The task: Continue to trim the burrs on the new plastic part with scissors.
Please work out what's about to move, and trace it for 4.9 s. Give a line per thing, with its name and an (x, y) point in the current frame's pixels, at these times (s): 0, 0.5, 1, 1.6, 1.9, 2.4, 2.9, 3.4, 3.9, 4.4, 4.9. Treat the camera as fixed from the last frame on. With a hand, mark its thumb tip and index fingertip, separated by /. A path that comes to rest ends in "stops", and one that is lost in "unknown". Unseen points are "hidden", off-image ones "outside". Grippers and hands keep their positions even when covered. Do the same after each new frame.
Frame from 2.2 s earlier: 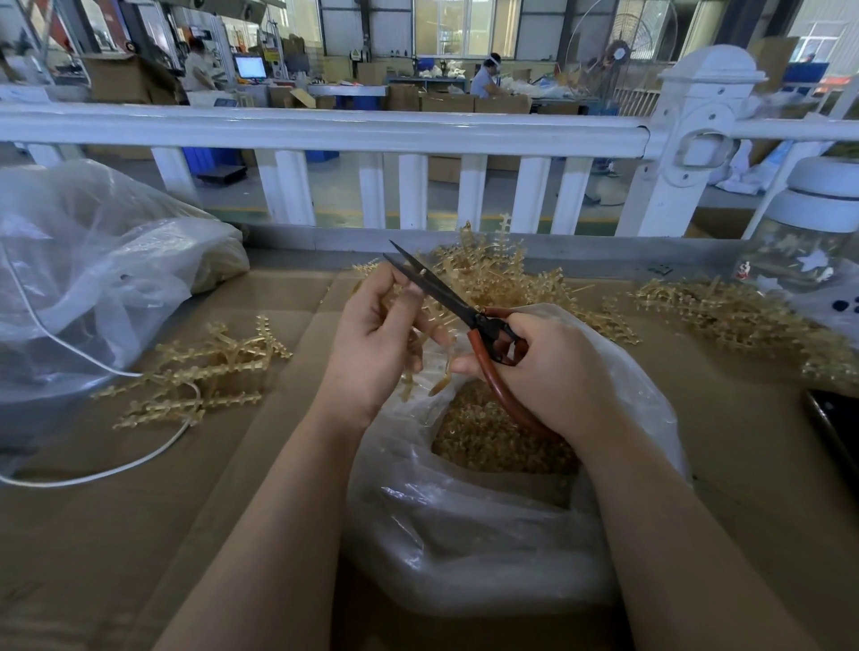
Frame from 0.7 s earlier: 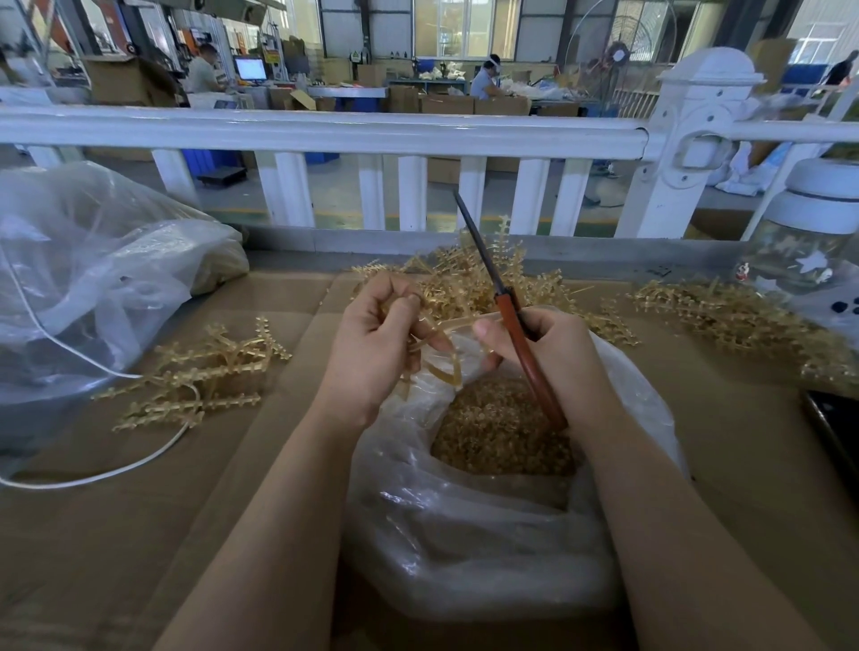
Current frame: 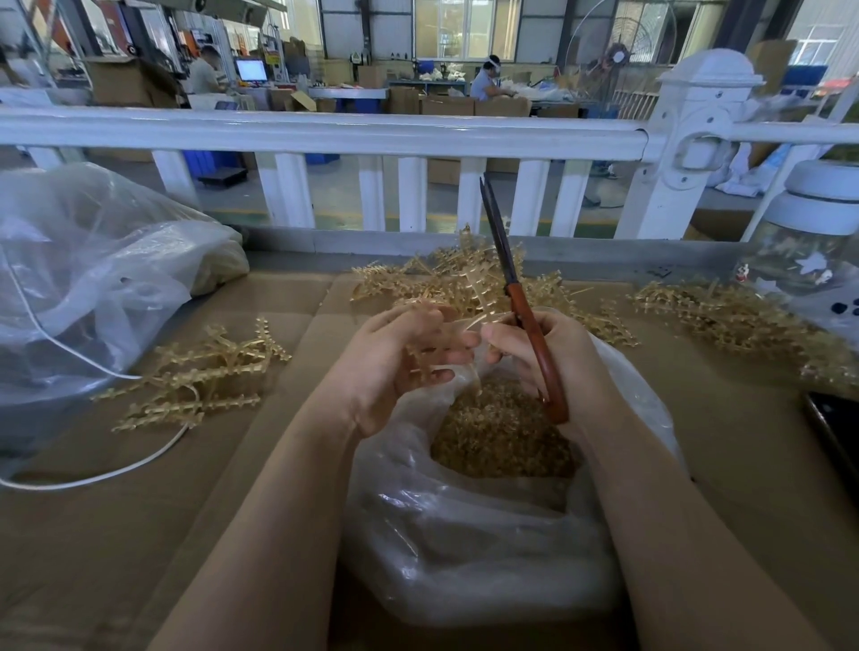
red-handled scissors: (517, 293) (512, 286) (508, 285) (504, 283) (492, 302) (470, 327) stops
gold plastic sprig: (470, 315) (450, 319) (446, 322) (445, 317) (400, 290) (388, 279) (390, 280) (389, 280) (397, 286) (401, 289) (407, 293)
left hand: (447, 319)/(456, 317) (459, 325)/(465, 330) (471, 338)/(467, 338) (466, 335)/(467, 331) (424, 300)/(415, 294) (412, 291)/(402, 290) (408, 295)/(399, 286) (405, 291)/(400, 290) (419, 295)/(413, 290) (422, 308)/(422, 305) (425, 295)/(422, 293)
right hand: (479, 326)/(487, 341) (468, 347)/(474, 331) (467, 350)/(475, 333) (449, 347)/(478, 325) (445, 337)/(480, 339) (433, 367)/(472, 346) (436, 366)/(485, 356) (435, 368)/(479, 360) (436, 361)/(484, 354) (435, 363)/(475, 353) (439, 363)/(481, 362)

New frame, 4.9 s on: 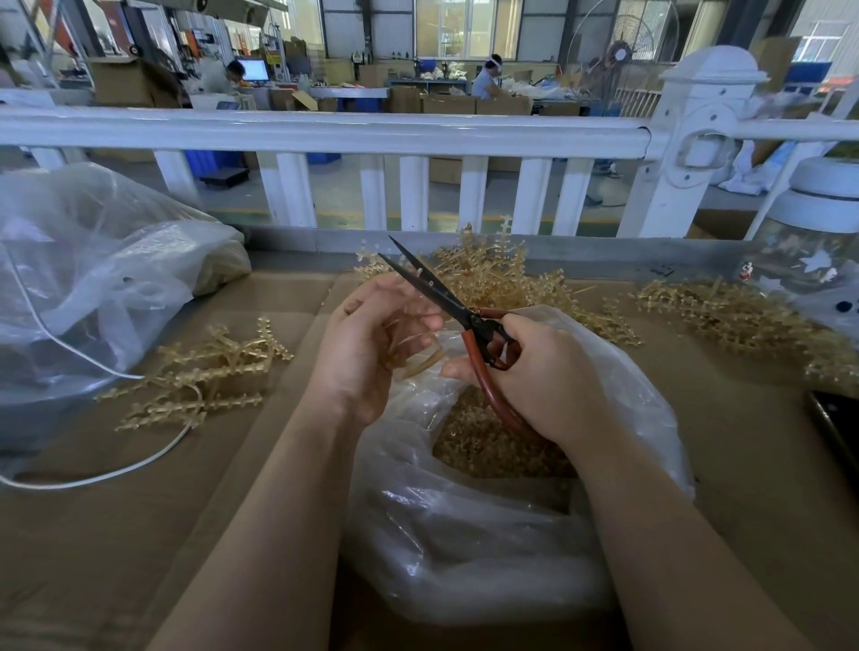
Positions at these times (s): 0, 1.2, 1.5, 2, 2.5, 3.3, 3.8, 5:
gold plastic sprig: (409, 293) (423, 325) (424, 327) (413, 323) stops
left hand: (428, 294)/(425, 292) (430, 312)/(439, 311) (435, 315)/(444, 316) (415, 296)/(421, 295) (427, 305)/(433, 307) (428, 309)/(433, 309) (407, 286)/(419, 296) (410, 298)/(423, 296)
right hand: (441, 363)/(484, 361) (445, 358)/(484, 354) (446, 361)/(480, 353) (445, 357)/(479, 343) (448, 358)/(483, 346) (446, 360)/(476, 349) (448, 359)/(479, 345) (452, 361)/(478, 358)

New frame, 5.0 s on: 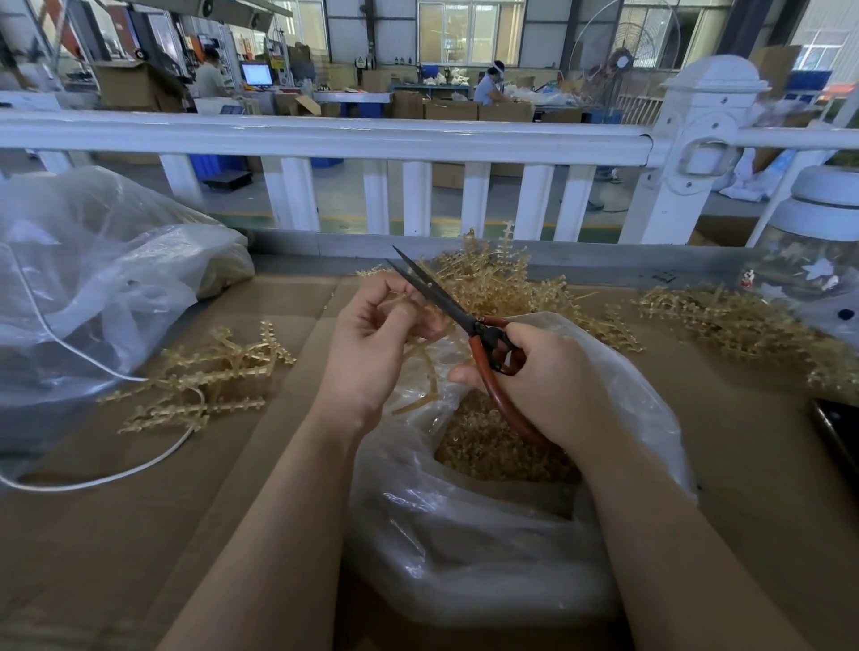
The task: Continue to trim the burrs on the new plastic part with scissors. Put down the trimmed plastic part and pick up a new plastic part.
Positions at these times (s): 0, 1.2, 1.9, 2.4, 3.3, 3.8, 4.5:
red-handled scissors: (482, 333) (491, 321) (490, 325) (495, 322) (493, 323) (490, 322) (507, 306)
gold plastic sprig: (413, 329) (371, 307) (289, 333) (228, 352) (228, 352) hidden hidden
gold plastic sprig: hidden hidden hidden hidden hidden (419, 332) (344, 218)
left hand: (413, 303)/(426, 302) (333, 276)/(344, 273) (202, 318)/(159, 304) (431, 369)/(428, 307) (417, 362)/(405, 351) (418, 360)/(402, 357) (343, 246)/(348, 233)
right hand: (454, 366)/(480, 363) (459, 353)/(497, 360) (464, 355)/(490, 343) (463, 344)/(507, 357) (463, 347)/(504, 361) (459, 345)/(501, 353) (475, 330)/(496, 338)

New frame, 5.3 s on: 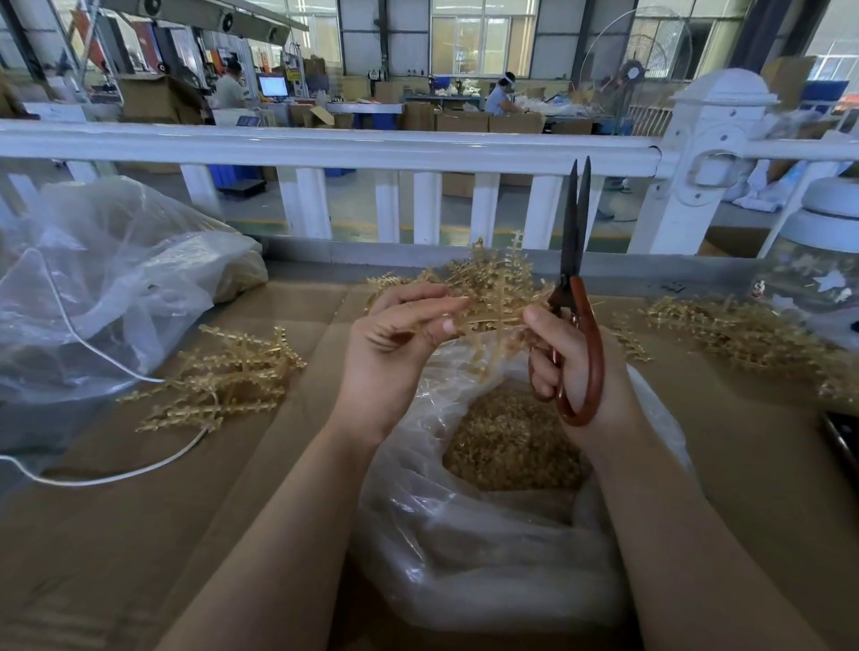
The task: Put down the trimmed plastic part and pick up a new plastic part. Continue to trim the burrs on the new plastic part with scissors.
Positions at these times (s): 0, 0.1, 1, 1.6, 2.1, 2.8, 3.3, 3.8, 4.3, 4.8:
red-handled scissors: (569, 287) (568, 287) (560, 293) (538, 298) (528, 302) (529, 299) (527, 299) (524, 304) (515, 311) (523, 305)
gold plastic sprig: (489, 317) (489, 317) (460, 317) (455, 310) (455, 345) (452, 330) (450, 324) (413, 293) (429, 363) (455, 345)
left hand: (455, 328)/(454, 292) (453, 325)/(451, 286) (474, 350)/(468, 336) (469, 337)/(456, 336) (443, 341)/(464, 324) (493, 371)/(492, 366) (489, 363)/(494, 354) (457, 321)/(456, 320) (463, 358)/(467, 314) (497, 367)/(498, 366)
right hand: (522, 306)/(537, 331) (522, 312)/(525, 325) (519, 316)/(496, 320) (497, 336)/(491, 335) (491, 327)/(495, 347) (482, 335)/(494, 337) (479, 335)/(485, 337) (487, 322)/(495, 345) (478, 325)/(476, 357) (482, 337)/(491, 346)

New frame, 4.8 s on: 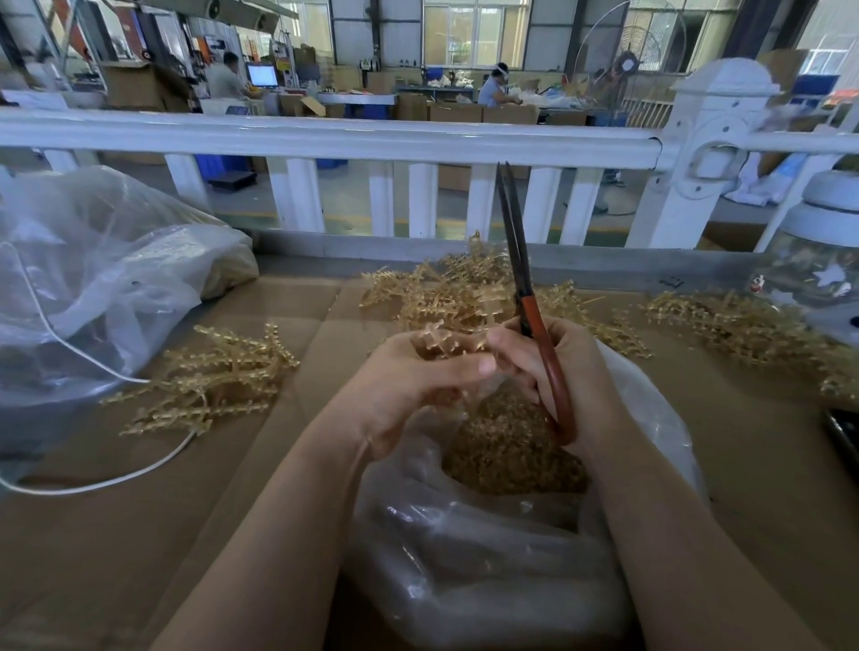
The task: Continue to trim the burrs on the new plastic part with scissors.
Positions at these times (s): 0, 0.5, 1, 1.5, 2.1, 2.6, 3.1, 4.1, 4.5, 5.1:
red-handled scissors: (526, 301) (516, 310) (484, 340) stops
gold plastic sprig: (456, 344) (421, 332) (394, 313) (394, 313) (389, 312) (404, 325) (409, 330) (421, 340) (427, 341) (429, 346)
left hand: (501, 367)/(501, 365) (446, 318)/(444, 320) (424, 309)/(416, 312) (423, 313)/(423, 307) (421, 311)/(417, 308) (432, 323)/(428, 326) (441, 335)/(439, 335) (431, 314)/(433, 321) (442, 320)/(442, 321) (450, 333)/(449, 337)
right hand: (484, 334)/(493, 344) (481, 332)/(487, 342) (455, 371)/(490, 366) (452, 368)/(477, 344) (453, 375)/(479, 360) (457, 374)/(483, 360) (459, 370)/(477, 348) (461, 367)/(486, 356) (457, 371)/(484, 361) (459, 371)/(493, 366)

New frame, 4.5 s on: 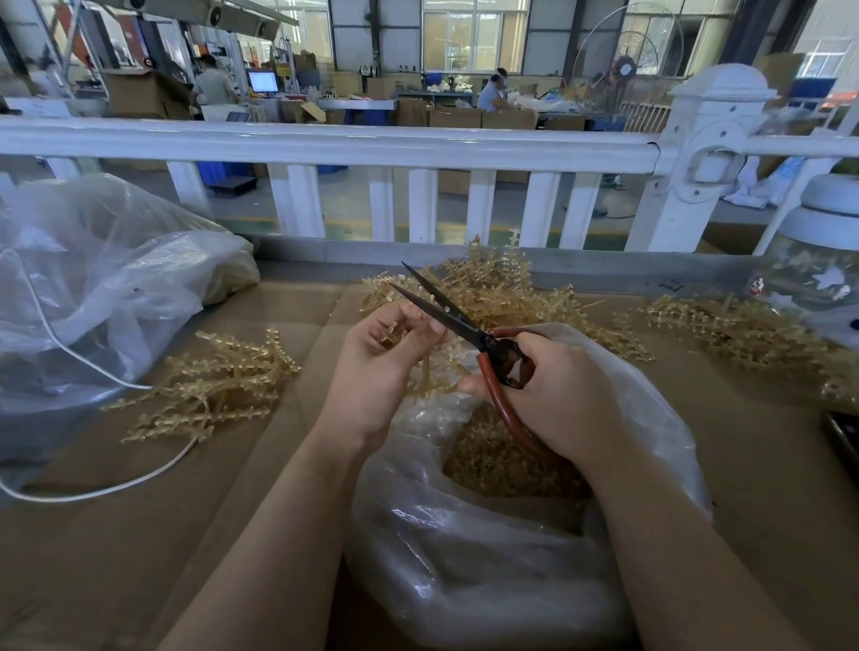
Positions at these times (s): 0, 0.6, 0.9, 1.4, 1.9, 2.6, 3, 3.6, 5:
red-handled scissors: (490, 346) (488, 346) (487, 345) (498, 328) (496, 326) (488, 343) stops
gold plastic sprig: (427, 346) (429, 351) (428, 352) (445, 365) (448, 360) (431, 356) (430, 360) (431, 357) (426, 365)
left hand: (442, 326)/(442, 326) (450, 339)/(449, 343) (446, 334)/(447, 338) (459, 342)/(456, 347) (457, 326)/(455, 311) (426, 326)/(439, 322) (426, 327)/(439, 329) (424, 319)/(433, 327) (429, 330)/(441, 330)
right hand: (458, 376)/(484, 366) (459, 377)/(493, 371) (456, 373)/(489, 371) (476, 352)/(492, 363) (476, 355)/(484, 361) (451, 376)/(502, 350) (460, 377)/(499, 353) (455, 374)/(501, 360) (458, 379)/(503, 368)

